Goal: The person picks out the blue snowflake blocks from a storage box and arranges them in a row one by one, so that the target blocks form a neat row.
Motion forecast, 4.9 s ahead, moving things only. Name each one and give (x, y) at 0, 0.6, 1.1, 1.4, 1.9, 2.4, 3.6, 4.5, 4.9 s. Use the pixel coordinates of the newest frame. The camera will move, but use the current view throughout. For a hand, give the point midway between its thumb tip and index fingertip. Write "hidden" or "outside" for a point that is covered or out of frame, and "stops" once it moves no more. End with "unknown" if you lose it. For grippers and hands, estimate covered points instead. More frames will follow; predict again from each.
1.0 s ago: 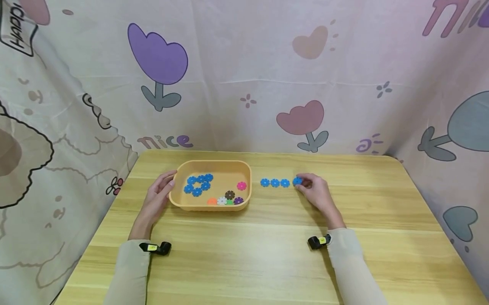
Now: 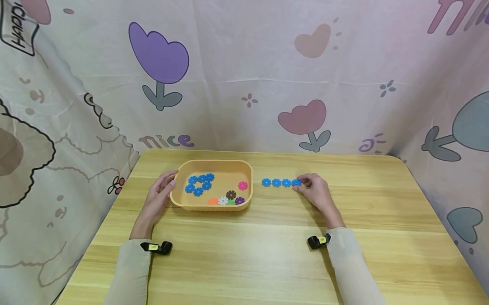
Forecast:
right hand: (292, 184) (294, 183) (287, 180) (273, 180) (244, 179) (217, 178) (203, 182) (207, 181) (209, 176)

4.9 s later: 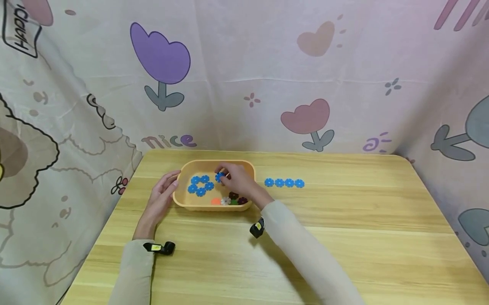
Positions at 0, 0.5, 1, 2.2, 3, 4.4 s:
blue snowflake block: (220, 177) (231, 175) (248, 175) (294, 177) (313, 181) (309, 184)
right hand: (211, 177) (222, 175) (241, 176) (290, 179) (311, 182) (308, 184)

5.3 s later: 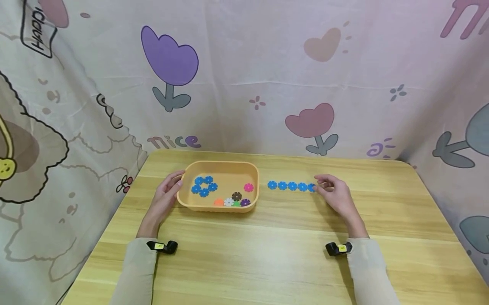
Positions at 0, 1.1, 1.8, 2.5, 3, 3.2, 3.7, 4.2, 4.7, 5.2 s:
blue snowflake block: (212, 186) (212, 186) (212, 186) (212, 186) (212, 186) (212, 187) (213, 188) (213, 186) (216, 181) (224, 180)
right hand: (312, 184) (264, 181) (227, 181) (209, 181) (206, 186) (206, 188) (206, 190) (207, 185) (209, 180) (217, 179)

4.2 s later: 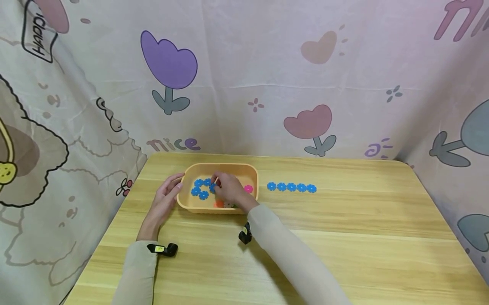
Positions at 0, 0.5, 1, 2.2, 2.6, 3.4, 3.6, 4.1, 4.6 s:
blue snowflake block: (213, 188) (216, 183) (224, 182) (265, 184) (282, 182) (308, 178) (314, 180) (323, 183) (323, 189)
right hand: (207, 187) (209, 182) (217, 181) (260, 186) (277, 184) (304, 181) (310, 180) (320, 184) (320, 190)

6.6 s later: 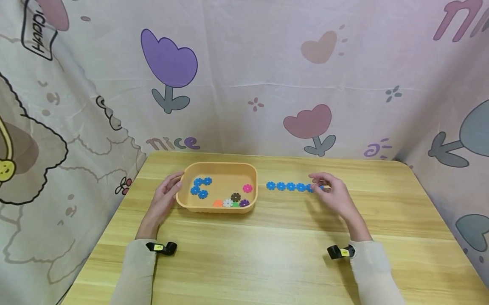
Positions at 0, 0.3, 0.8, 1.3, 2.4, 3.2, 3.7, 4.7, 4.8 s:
right hand: (307, 182) (298, 184) (276, 184) (250, 182) (208, 179) (199, 183) (200, 185) (202, 180) (203, 179)

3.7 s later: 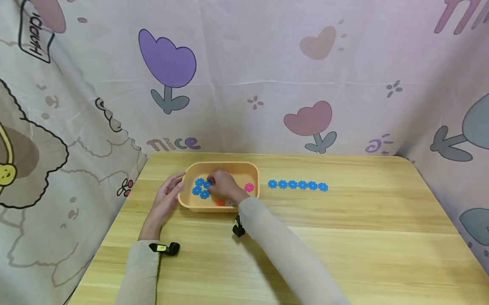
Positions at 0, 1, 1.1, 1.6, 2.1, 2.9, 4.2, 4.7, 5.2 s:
blue snowflake block: (209, 184) (210, 180) (212, 178) (217, 177) (226, 178) (246, 180) (296, 179) (312, 177) (329, 179)
right hand: (201, 185) (203, 180) (204, 179) (210, 177) (219, 178) (239, 182) (292, 181) (308, 179) (326, 180)

